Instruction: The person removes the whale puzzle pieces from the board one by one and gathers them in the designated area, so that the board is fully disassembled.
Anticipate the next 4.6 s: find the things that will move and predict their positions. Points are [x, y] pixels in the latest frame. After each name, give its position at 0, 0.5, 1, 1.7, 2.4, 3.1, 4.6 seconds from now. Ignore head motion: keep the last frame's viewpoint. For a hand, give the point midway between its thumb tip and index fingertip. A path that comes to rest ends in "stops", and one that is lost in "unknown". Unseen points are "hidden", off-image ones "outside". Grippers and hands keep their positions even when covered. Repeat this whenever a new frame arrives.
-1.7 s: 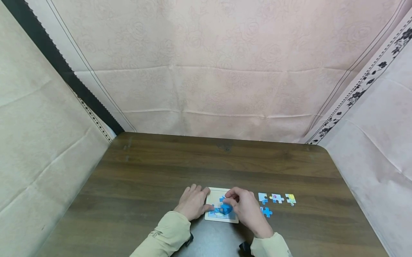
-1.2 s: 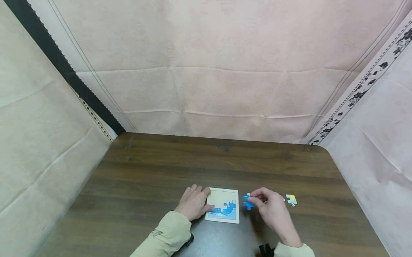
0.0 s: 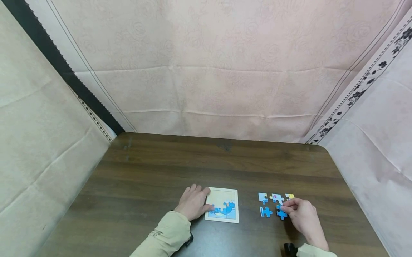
right hand: [281, 208] [281, 208] [279, 208] [280, 209] [280, 209] [280, 209] [243, 200]

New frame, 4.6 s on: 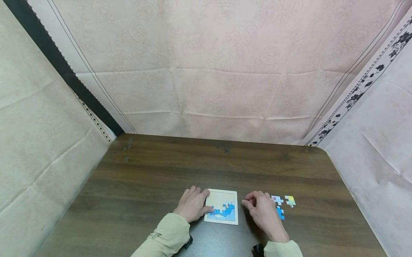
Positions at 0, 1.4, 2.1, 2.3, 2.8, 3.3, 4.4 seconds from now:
right hand: [243, 201] [229, 206] stops

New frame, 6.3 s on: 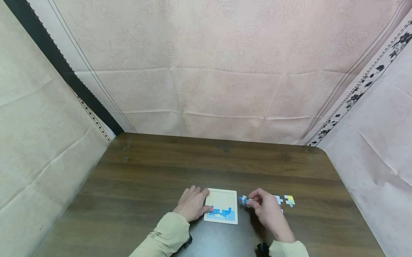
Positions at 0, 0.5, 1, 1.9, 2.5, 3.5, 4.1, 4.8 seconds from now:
blue and white edge puzzle piece: [245, 201] [286, 202] [295, 213] stops
right hand: [247, 200] [287, 200] [297, 209] [295, 210] stops

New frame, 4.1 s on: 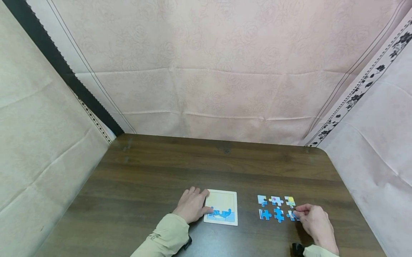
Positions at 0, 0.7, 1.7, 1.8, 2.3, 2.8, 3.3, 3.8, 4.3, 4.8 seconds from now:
right hand: [294, 212] [293, 212] [261, 200] [255, 201] [231, 205] [217, 210] [211, 212] stops

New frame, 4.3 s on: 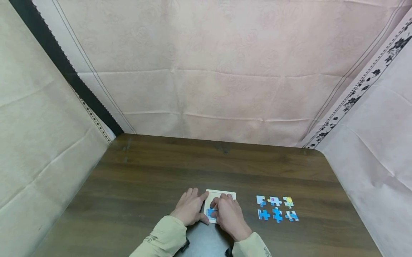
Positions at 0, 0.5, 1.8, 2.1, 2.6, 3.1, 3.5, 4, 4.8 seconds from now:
blue corner puzzle piece: [210, 213] [210, 213] [210, 213] [210, 213] [210, 213] [211, 212] [216, 211] [242, 216] [265, 222]
right hand: [211, 212] [211, 213] [211, 211] [211, 212] [211, 212] [214, 209] [218, 208] [240, 211] [266, 219]

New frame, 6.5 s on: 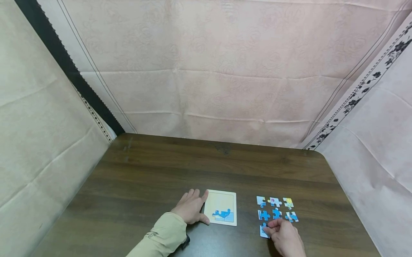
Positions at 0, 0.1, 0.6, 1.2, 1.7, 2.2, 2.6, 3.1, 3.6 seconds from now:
right hand: [265, 229] [265, 229] [266, 230] [265, 230] [265, 231] [256, 222] [228, 216] [218, 214] [217, 214]

